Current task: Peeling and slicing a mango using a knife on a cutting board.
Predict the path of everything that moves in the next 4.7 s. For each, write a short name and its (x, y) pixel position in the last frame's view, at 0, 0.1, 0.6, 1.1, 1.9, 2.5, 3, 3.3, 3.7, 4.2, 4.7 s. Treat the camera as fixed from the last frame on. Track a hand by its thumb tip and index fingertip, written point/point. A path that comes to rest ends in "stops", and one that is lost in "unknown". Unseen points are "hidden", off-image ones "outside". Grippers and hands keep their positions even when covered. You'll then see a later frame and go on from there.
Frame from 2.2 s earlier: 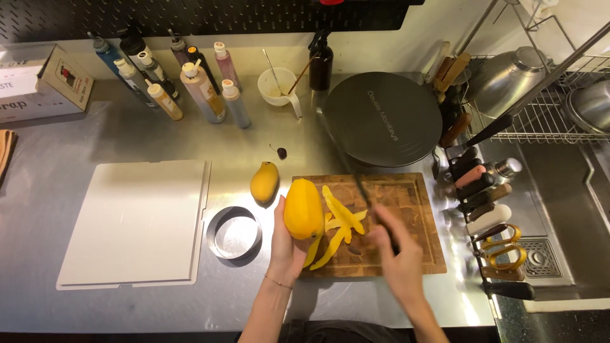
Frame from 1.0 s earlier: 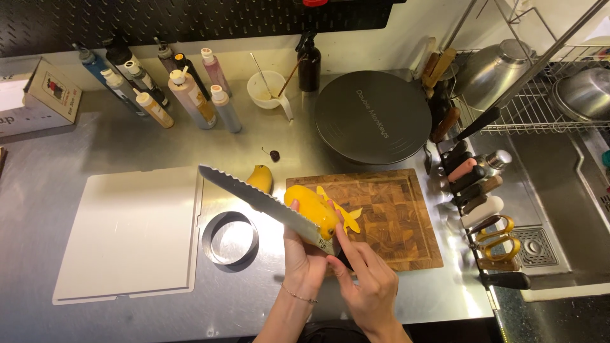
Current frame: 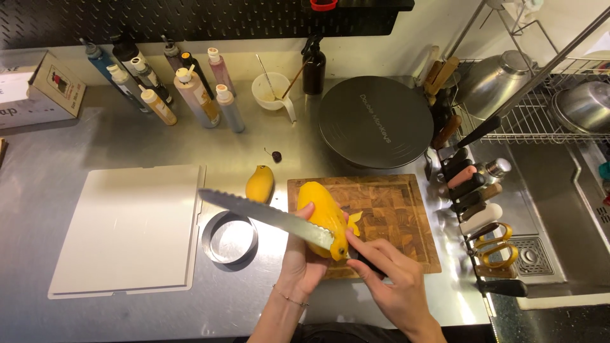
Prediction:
large yellow mango: (322, 217) (327, 220) (329, 221) (331, 226) (338, 241) (349, 264) (304, 221) (309, 219) (309, 214) (308, 213) (315, 219)
long serrated knife with black handle: (294, 226) (298, 223) (297, 232) (299, 222) (307, 208) (326, 180) (358, 192) (345, 200) (291, 229) stops
left hand: (309, 206)/(330, 204) (313, 207)/(336, 206) (313, 207)/(340, 206) (313, 215)/(338, 210) (325, 227)/(352, 221) (337, 253)/(368, 231) (286, 205)/(312, 202) (292, 203)/(318, 203) (294, 202)/(314, 197) (291, 204)/(314, 201) (301, 209)/(319, 204)
right hand: (350, 264)/(350, 232) (354, 261)/(354, 230) (359, 265)/(353, 231) (361, 255)/(354, 223) (365, 242)/(360, 207) (377, 224)/(368, 196) (383, 228)/(372, 206) (366, 238)/(368, 213) (334, 259)/(329, 229) (334, 258)/(331, 231) (343, 257)/(335, 225)

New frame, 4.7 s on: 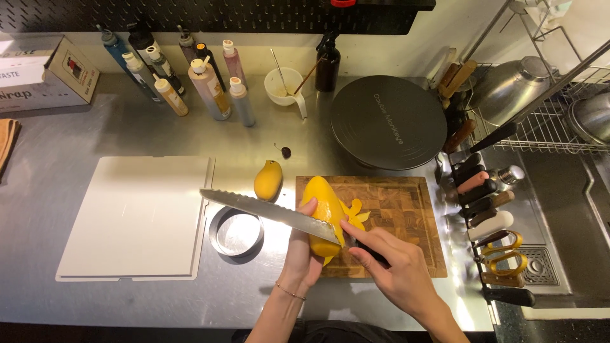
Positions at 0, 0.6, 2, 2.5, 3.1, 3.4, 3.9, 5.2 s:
large yellow mango: (323, 214) (331, 223) (343, 248) (339, 250) (336, 254) (336, 255) (299, 211) (316, 209)
long serrated knife with black handle: (299, 222) (302, 210) (321, 188) (328, 186) (326, 187) (327, 179) (372, 192) (299, 225)
left hand: (310, 203)/(328, 199) (313, 208)/(328, 200) (336, 234)/(348, 213) (334, 238)/(336, 210) (336, 250)/(340, 215) (341, 261)/(343, 223) (280, 192)/(305, 192) (298, 197)/(321, 195)
right hand: (351, 254)/(345, 222) (357, 244)/(351, 212) (371, 230)/(359, 202) (373, 230)/(361, 204) (372, 230)/(358, 203) (369, 226)/(362, 207) (389, 233)/(385, 214) (338, 256)/(338, 225)

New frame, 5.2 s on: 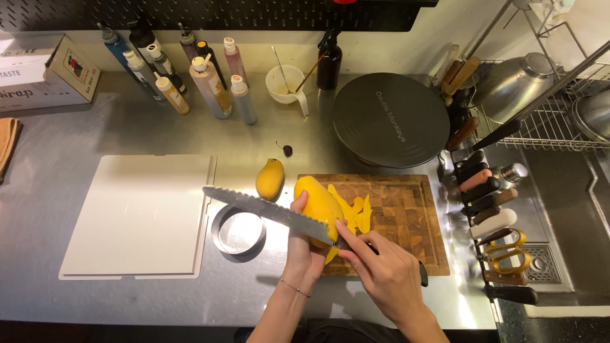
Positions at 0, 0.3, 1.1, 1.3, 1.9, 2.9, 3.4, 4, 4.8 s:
large yellow mango: (317, 208) (317, 208) (328, 217) (329, 220) (339, 239) (341, 244) (339, 247) (316, 214) (319, 209)
long serrated knife with black handle: (301, 223) (301, 226) (304, 212) (304, 211) (310, 198) (317, 188) (366, 160) (323, 210) (298, 220)
left hand: (300, 195)/(323, 194) (298, 195)/(323, 193) (308, 201)/(330, 197) (309, 202)/(334, 200) (324, 217)/(349, 212) (328, 222)/(356, 225) (330, 226)/(348, 215) (294, 194)/(316, 194) (293, 193)/(320, 191)
right hand: (340, 255)/(340, 223) (344, 255)/(340, 223) (360, 247)/(354, 216) (362, 245)/(355, 215) (365, 232)/(358, 201) (369, 227)/(361, 194) (397, 204)/(396, 180) (355, 249)/(358, 221) (340, 256)/(338, 229)

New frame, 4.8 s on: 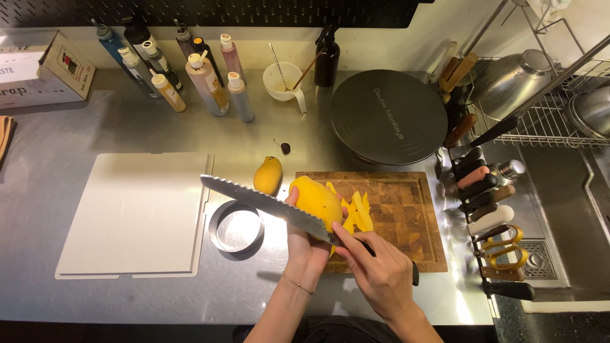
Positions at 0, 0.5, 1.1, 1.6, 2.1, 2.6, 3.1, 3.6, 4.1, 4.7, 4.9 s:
large yellow mango: (316, 205) (318, 210) (328, 222) (333, 229) (341, 239) (346, 246) (297, 214) (316, 203) (314, 205) (318, 209) (320, 211)
long serrated knife with black handle: (295, 216) (299, 206) (301, 206) (304, 194) (316, 182) (327, 172) (363, 187) (292, 223) (291, 218) (297, 214) (300, 210)
left hand: (290, 190)/(317, 187) (292, 190)/(324, 186) (303, 193)/(343, 197) (311, 197)/(348, 198) (324, 208)/(357, 214) (337, 220)/(353, 209) (275, 193)/(302, 187) (293, 188)/(314, 185) (286, 192)/(318, 187) (293, 192)/(319, 186) (296, 191)/(324, 185)
right hand: (338, 251)/(336, 224) (351, 243)/(346, 213) (360, 241)/(352, 209) (361, 231)/(355, 196) (365, 218)/(362, 183) (370, 210)/(363, 190) (388, 225)/(378, 208) (332, 251)/(331, 223) (330, 246)/(328, 219) (345, 245)/(341, 215) (352, 244)/(346, 213)

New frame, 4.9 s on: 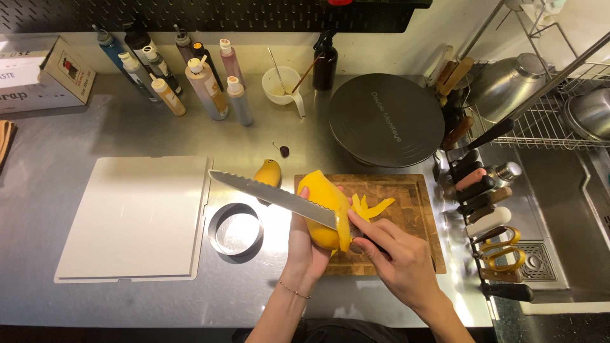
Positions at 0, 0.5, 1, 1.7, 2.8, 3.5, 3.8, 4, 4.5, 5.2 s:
large yellow mango: (324, 210) (329, 218) (331, 220) (334, 231) (340, 243) (303, 212) (316, 204) (316, 206) (316, 207) (322, 207)
long serrated knife with black handle: (305, 208) (307, 206) (309, 203) (309, 200) (324, 189) (374, 187) (298, 228) (292, 226) (292, 228) (301, 229)
left hand: (301, 189)/(328, 184) (305, 194)/(340, 192) (308, 194)/(345, 198) (309, 198)/(353, 204) (328, 208)/(363, 217) (281, 189)/(317, 190) (298, 184)/(325, 183) (299, 187)/(319, 186) (300, 187)/(320, 187) (307, 187)/(329, 190)
right hand: (357, 243)/(351, 211) (362, 244)/(356, 210) (364, 239)/(358, 207) (366, 233)/(358, 198) (375, 221)/(366, 192) (393, 226)/(386, 204) (337, 256)/(338, 224) (328, 253)/(328, 222) (331, 251)/(328, 224) (343, 253)/(341, 222)

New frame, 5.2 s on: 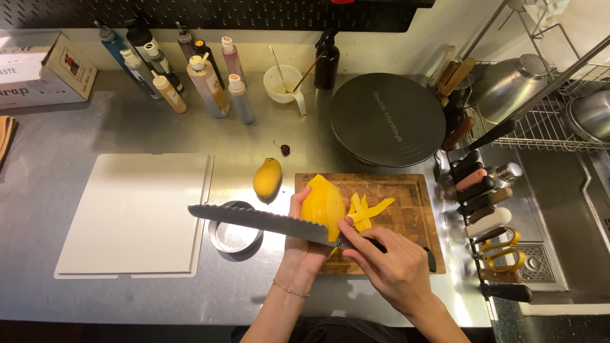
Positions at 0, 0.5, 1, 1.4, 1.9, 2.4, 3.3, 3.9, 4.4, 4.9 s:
large yellow mango: (322, 207) (324, 211) (324, 217) (325, 219) (328, 229) (330, 234) (335, 246) (295, 216) (305, 212) (312, 211)
long serrated knife with black handle: (302, 230) (302, 218) (298, 215) (302, 211) (303, 207) (306, 205) (315, 191) (370, 193) (371, 178) (293, 235)
left hand: (307, 187)/(329, 190) (311, 195)/(329, 192) (312, 200)/(341, 198) (309, 198)/(341, 198) (310, 204)/(341, 189) (313, 204)/(347, 183) (326, 216)/(361, 223) (279, 195)/(310, 193) (290, 187)/(316, 187) (298, 190)/(326, 195)
right hand: (345, 253)/(342, 222) (357, 248)/(352, 215) (360, 248)/(353, 214) (361, 243)/(354, 209) (360, 240)/(353, 204) (363, 235)/(360, 200) (369, 227)/(362, 200) (399, 225)/(388, 207) (393, 225)/(403, 199) (334, 257)/(328, 229)

